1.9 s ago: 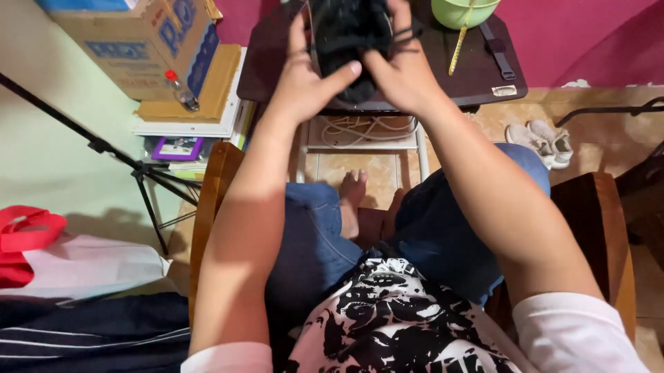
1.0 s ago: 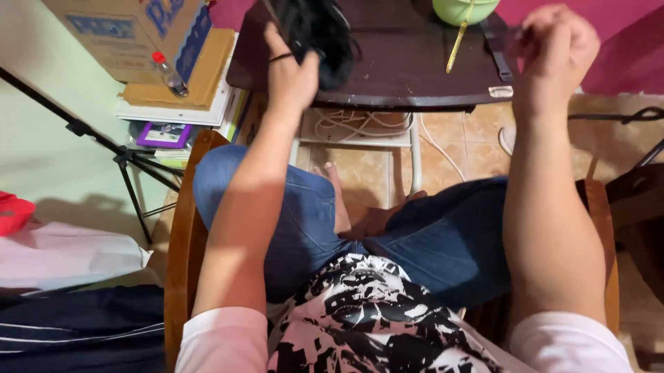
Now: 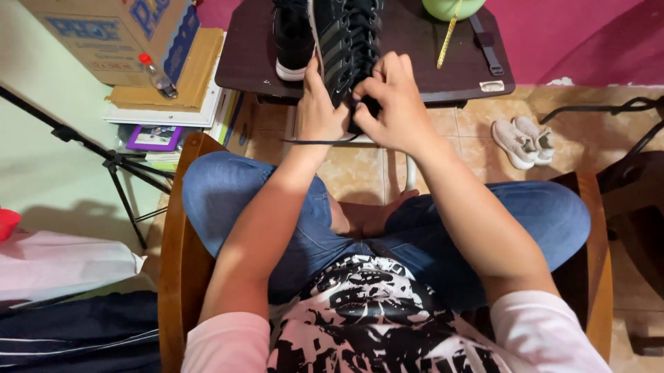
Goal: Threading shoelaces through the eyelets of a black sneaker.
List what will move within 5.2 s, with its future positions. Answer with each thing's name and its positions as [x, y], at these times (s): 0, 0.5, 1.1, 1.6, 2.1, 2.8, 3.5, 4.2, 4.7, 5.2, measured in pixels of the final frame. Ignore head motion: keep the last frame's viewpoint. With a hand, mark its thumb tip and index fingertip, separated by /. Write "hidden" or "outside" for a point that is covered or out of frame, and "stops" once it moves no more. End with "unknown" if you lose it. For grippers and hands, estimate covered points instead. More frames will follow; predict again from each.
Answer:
black sneaker with grey stripes: [349, 52] [317, 40] [365, 55] [374, 63] [384, 65] [387, 70] [387, 68] [355, 46] [376, 53] [373, 60]
black shoelace: [361, 60] [389, 104] [378, 62] [390, 71] [395, 81] [398, 84] [394, 99] [366, 50] [385, 73] [388, 69]
left hand: [353, 94]/[315, 53] [313, 64]/[288, 40] [353, 98]/[331, 61] [361, 102]/[339, 67] [359, 116]/[342, 67] [362, 121]/[345, 70] [362, 122]/[348, 71] [347, 83]/[321, 52] [359, 98]/[337, 62] [360, 94]/[339, 63]
right hand: [360, 104]/[359, 96] [471, 149]/[451, 176] [384, 96]/[383, 83] [399, 82]/[401, 80] [377, 105]/[378, 96] [379, 99]/[386, 99] [387, 96]/[387, 97] [407, 84]/[402, 80] [392, 94]/[398, 94] [411, 70]/[411, 72]

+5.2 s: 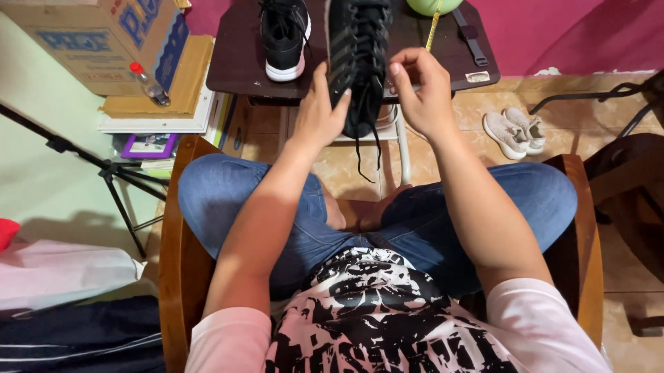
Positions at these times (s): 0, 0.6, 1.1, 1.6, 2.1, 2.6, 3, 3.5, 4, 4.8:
black sneaker with grey stripes: [358, 57] [373, 58] [355, 56] [351, 55] [346, 54] [347, 54] [341, 51] [343, 52] [364, 58] [369, 57]
black shoelace: [371, 64] [387, 62] [373, 67] [368, 66] [381, 71] [386, 92] [375, 101] [358, 63] [378, 68] [385, 62]
left hand: [347, 91]/[325, 61] [355, 95]/[337, 65] [348, 91]/[326, 63] [344, 88]/[324, 61] [341, 87]/[321, 59] [342, 87]/[318, 58] [338, 86]/[312, 56] [340, 87]/[311, 56] [350, 100]/[328, 63] [354, 103]/[331, 65]
right hand: [394, 64]/[394, 66] [407, 53]/[405, 56] [381, 81]/[385, 82] [380, 79]/[380, 77] [377, 84]/[378, 73] [432, 39]/[428, 44] [404, 123]/[388, 112] [382, 82]/[380, 72] [383, 91]/[386, 93] [399, 59]/[402, 61]

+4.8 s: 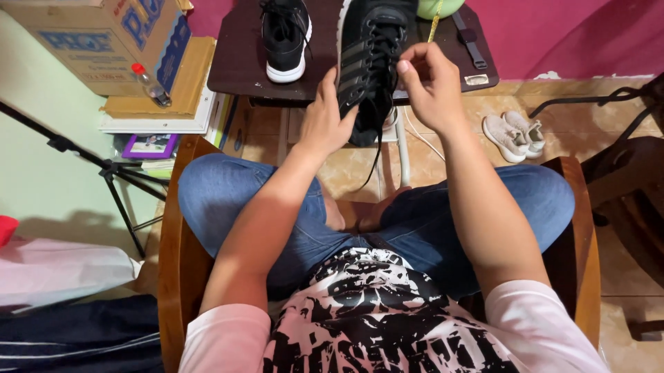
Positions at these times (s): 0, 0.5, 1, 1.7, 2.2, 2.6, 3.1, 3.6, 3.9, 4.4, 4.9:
black sneaker with grey stripes: [371, 60] [368, 61] [364, 60] [358, 61] [362, 62] [373, 66] [367, 64] [370, 66] [358, 62] [371, 62] [365, 64]
black shoelace: [388, 64] [392, 67] [400, 64] [426, 54] [381, 69] [388, 76] [377, 79] [378, 85] [388, 77] [383, 84] [392, 78]
right hand: [401, 62]/[404, 64] [408, 59]/[411, 59] [446, 31]/[447, 42] [568, 14]/[567, 12] [397, 85]/[384, 76] [383, 81]/[383, 81] [367, 91]/[362, 83] [365, 94]/[370, 86] [423, 47]/[417, 47] [372, 89]/[380, 87] [454, 42]/[457, 42]

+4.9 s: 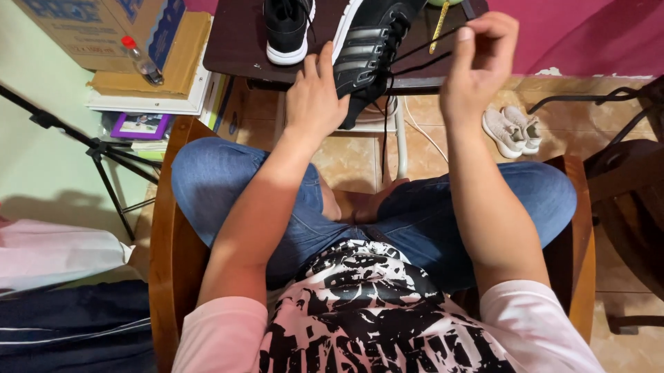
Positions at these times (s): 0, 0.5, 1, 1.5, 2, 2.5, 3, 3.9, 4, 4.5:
black sneaker with grey stripes: [370, 48] [378, 49] [353, 43] [358, 46] [372, 52] [377, 55] [374, 45] [354, 30] [351, 30] [364, 32]
black shoelace: [399, 64] [387, 82] [378, 57] [376, 52] [393, 61] [400, 58] [402, 46] [419, 37] [426, 32] [390, 51]
left hand: [348, 96]/[328, 43] [350, 101]/[332, 45] [344, 74]/[318, 40] [348, 80]/[320, 40] [354, 96]/[332, 44] [358, 99]/[337, 53] [354, 95]/[333, 48] [344, 82]/[317, 42] [343, 76]/[314, 40] [350, 85]/[321, 44]
right hand: [468, 28]/[471, 28] [368, 80]/[378, 80] [436, 52]/[408, 73] [403, 62]/[391, 62] [402, 63]/[406, 70] [398, 64]/[415, 62] [396, 62]/[411, 75] [532, 15]/[517, 32] [545, 14]/[524, 26] [396, 59]/[399, 42]

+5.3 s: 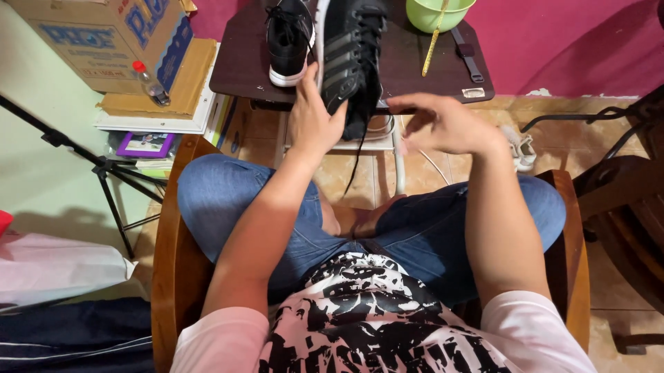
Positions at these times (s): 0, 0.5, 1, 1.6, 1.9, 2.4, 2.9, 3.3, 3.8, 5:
black sneaker with grey stripes: [352, 59] [381, 71] [384, 72] [379, 69] [382, 71] [369, 69] [376, 70] [384, 71] stops
black shoelace: [368, 64] [398, 74] [398, 81] [397, 75] [400, 79] [425, 81] [395, 72] [405, 73] [409, 69] [411, 72]
left hand: [343, 100]/[315, 64] [356, 123]/[340, 80] [356, 125]/[342, 81] [355, 123]/[339, 77] [356, 126]/[340, 79] [349, 114]/[329, 73] [353, 117]/[333, 73] [357, 126]/[340, 77] stops
right hand: [403, 152]/[388, 103] [413, 76]/[412, 79] [388, 95]/[390, 80] [401, 84]/[395, 63] [397, 76]/[397, 83] [576, 53]/[544, 58] [393, 91]/[405, 94] [426, 66]/[417, 72] [423, 70]/[424, 73] [440, 70]/[436, 85]

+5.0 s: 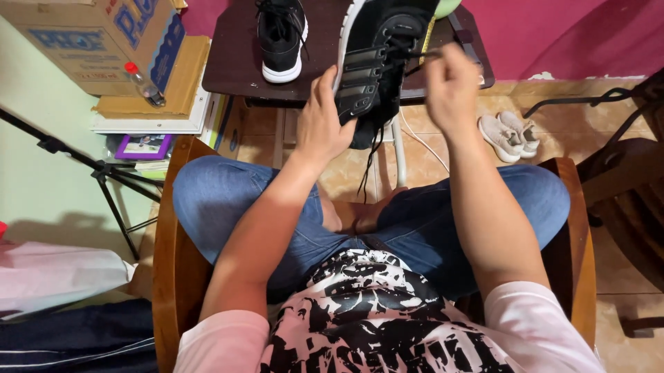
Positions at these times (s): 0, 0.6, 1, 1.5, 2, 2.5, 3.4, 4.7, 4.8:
black sneaker with grey stripes: [376, 64] [372, 64] [365, 63] [369, 65] [350, 59] [377, 72] [377, 74] [364, 65] [363, 63]
black shoelace: [405, 60] [411, 65] [440, 58] [418, 74] [381, 84] [397, 75] [399, 75] [435, 88] [401, 75]
left hand: [354, 118]/[333, 69] [350, 113]/[329, 67] [349, 108]/[324, 66] [350, 111]/[329, 66] [338, 101]/[310, 59] [354, 121]/[339, 76] [354, 122]/[340, 76] [346, 110]/[327, 72] [346, 108]/[325, 70]
right hand: [435, 57]/[431, 73] [447, 45]/[450, 53] [548, 16]/[530, 42] [471, 32]/[466, 45] [413, 116]/[401, 108] [391, 72]/[393, 70] [397, 73]/[396, 53] [590, 25]/[584, 23] [570, 21]/[523, 46]

